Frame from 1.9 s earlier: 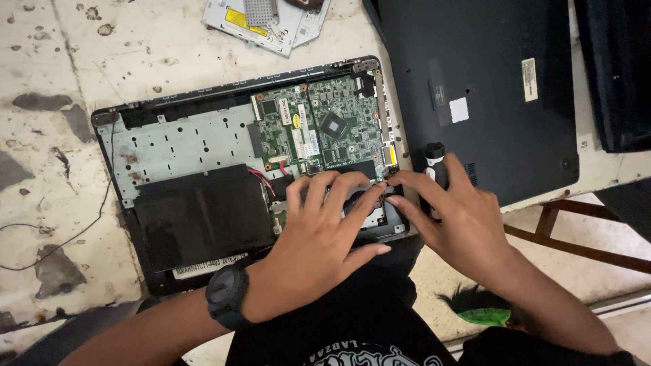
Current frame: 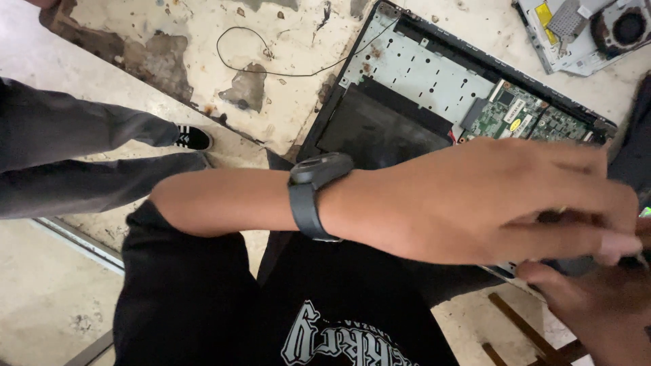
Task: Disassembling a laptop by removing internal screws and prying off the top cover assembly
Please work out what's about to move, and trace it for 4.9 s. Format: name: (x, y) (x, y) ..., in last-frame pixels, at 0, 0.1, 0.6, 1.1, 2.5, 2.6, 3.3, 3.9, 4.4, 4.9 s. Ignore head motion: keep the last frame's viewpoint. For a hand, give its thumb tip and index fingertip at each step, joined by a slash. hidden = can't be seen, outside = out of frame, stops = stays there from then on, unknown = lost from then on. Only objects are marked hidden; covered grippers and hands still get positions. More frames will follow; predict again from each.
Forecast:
black and white screwdriver: hidden hidden hidden outside outside outside outside (537, 80) (529, 97) (528, 96)
black speaker assembly with wires: hidden hidden (550, 263) (602, 269) (611, 86) (612, 85) (607, 72) stops
left hand: (601, 242)/(604, 253) (608, 261)/(601, 274) (359, 216)/(371, 191) (349, 202)/(378, 198) (466, 171)/(476, 134) (465, 173)/(475, 134) (624, 138)/(610, 137) (491, 95)/(516, 76) (497, 115)/(511, 83) (493, 114)/(507, 85)
right hand: (531, 248)/(589, 242) (574, 246)/(574, 251) (631, 307)/(596, 267) outside/(588, 248) (626, 25)/(617, 56) (622, 27)/(620, 62) (617, 103)/outside (477, 149)/(490, 154) (484, 150)/(484, 154) (481, 153)/(478, 154)

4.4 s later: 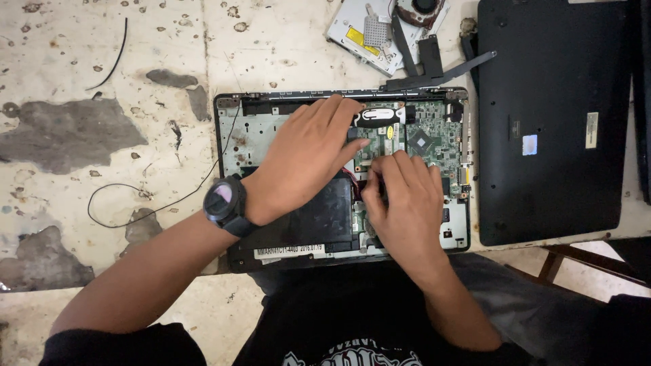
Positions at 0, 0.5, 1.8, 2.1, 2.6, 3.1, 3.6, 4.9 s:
black and white screwdriver: (378, 116) (378, 116) outside outside outside outside outside outside
flat black laptop battery: (308, 216) (308, 216) (297, 211) (369, 153) outside (390, 1) outside outside
left hand: (365, 141)/(359, 112) (363, 141)/(357, 116) outside outside outside outside outside (236, 32)/(249, 16)
right hand: (373, 174)/(376, 177) (373, 177)/(371, 178) (304, 215)/(316, 183) (416, 137)/(403, 94) outside outside outside outside

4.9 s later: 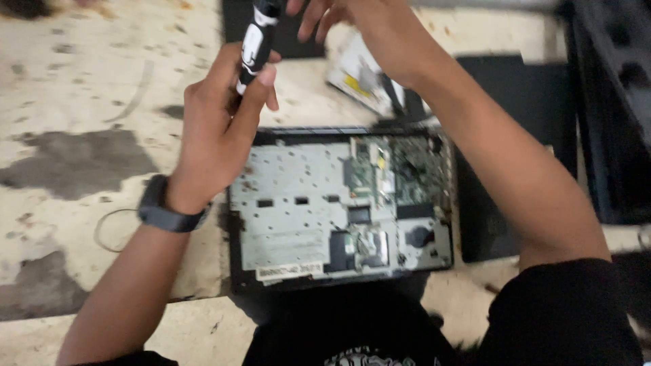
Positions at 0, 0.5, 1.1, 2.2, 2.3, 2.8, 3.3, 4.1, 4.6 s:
black and white screwdriver: (255, 46) (473, 122) (575, 199) (514, 171) (519, 145) (503, 145) (490, 155) (491, 155) (493, 147)
left hand: (268, 75)/(276, 62) (367, 192)/(375, 139) (362, 177)/(375, 163) (357, 201)/(380, 169) (357, 198)/(379, 168) stops
right hand: outside/(297, 7) (473, 128)/(485, 103) (558, 202)/(610, 174) (493, 169)/(569, 167) (493, 145)/(556, 138) (482, 149)/(540, 136) (476, 162)/(521, 147) (465, 163)/(527, 143) (481, 154)/(533, 137)

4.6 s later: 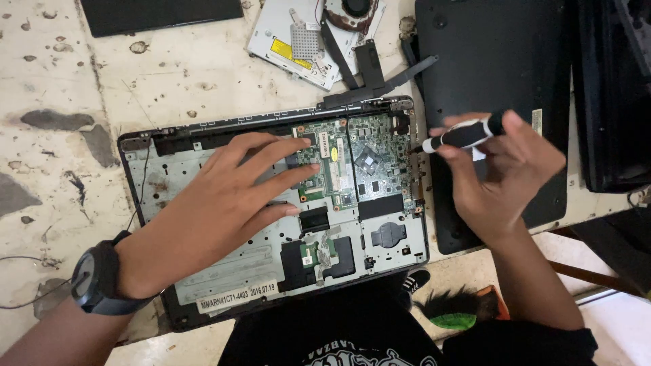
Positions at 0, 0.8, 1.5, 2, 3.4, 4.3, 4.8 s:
black and white screwdriver: (463, 135) (456, 145) (460, 140) (469, 139) (446, 233) (547, 205) (528, 201)
left hand: (293, 213)/(317, 170) (294, 213)/(316, 171) (294, 212)/(314, 174) (295, 213)/(316, 172) (312, 259)/(325, 200) (194, 99)/(199, 64) (180, 84)/(189, 58)
right hand: (449, 141)/(513, 126) (458, 154)/(505, 135) (447, 148)/(507, 131) (435, 154)/(525, 121) (422, 232)/(522, 254) (516, 197)/(633, 226) (499, 195)/(589, 214)

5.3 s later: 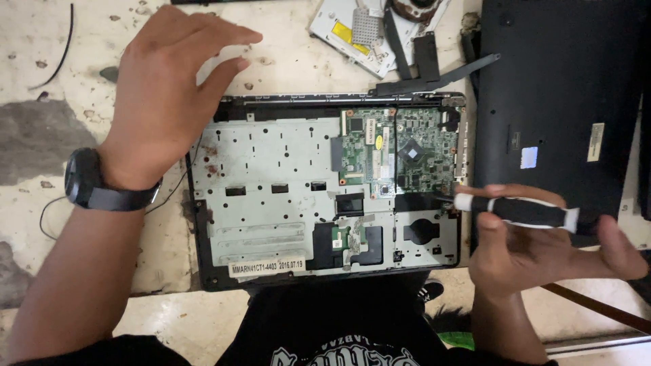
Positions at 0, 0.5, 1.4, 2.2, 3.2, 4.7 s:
black and white screwdriver: (521, 211) (454, 204) (435, 171) (435, 171) (408, 210) (402, 206)
left hand: (242, 59)/(253, 38) (338, 229)/(372, 178) (339, 224)/(364, 172) (336, 224)/(364, 171) (337, 225)/(363, 170) (339, 224)/(361, 175)
right hand: (492, 201)/(587, 230) (464, 211)/(462, 222) (418, 176)/(480, 160) (418, 175)/(480, 160) (410, 206)/(436, 222) (400, 211)/(440, 218)

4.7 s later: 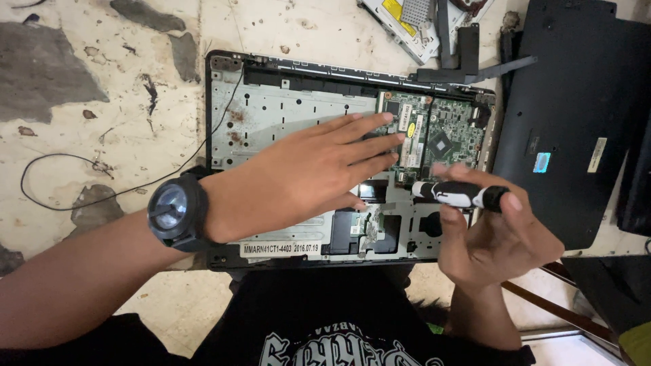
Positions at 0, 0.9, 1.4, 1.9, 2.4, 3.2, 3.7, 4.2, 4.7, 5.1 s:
black and white screwdriver: (454, 194) (455, 193) (453, 193) (455, 195) (448, 199) (505, 208) (592, 199) (542, 103) (472, 58) (465, 53)
left hand: (364, 209)/(392, 161) (361, 209)/(393, 159) (363, 210)/(393, 159) (360, 207)/(394, 158) (361, 209)/(393, 158) (396, 216)/(401, 199) (294, 21)/(294, 12) (277, 23)/(284, 10) (358, 180)/(385, 140) (349, 195)/(372, 139)
right hand: (441, 201)/(510, 208) (435, 199)/(513, 206) (437, 203)/(510, 206) (442, 205)/(512, 207) (433, 206)/(504, 214) (470, 204)/(591, 217) (553, 191)/outside (496, 114)/(639, 88) (445, 77)/(541, 38) (436, 71)/(528, 25)

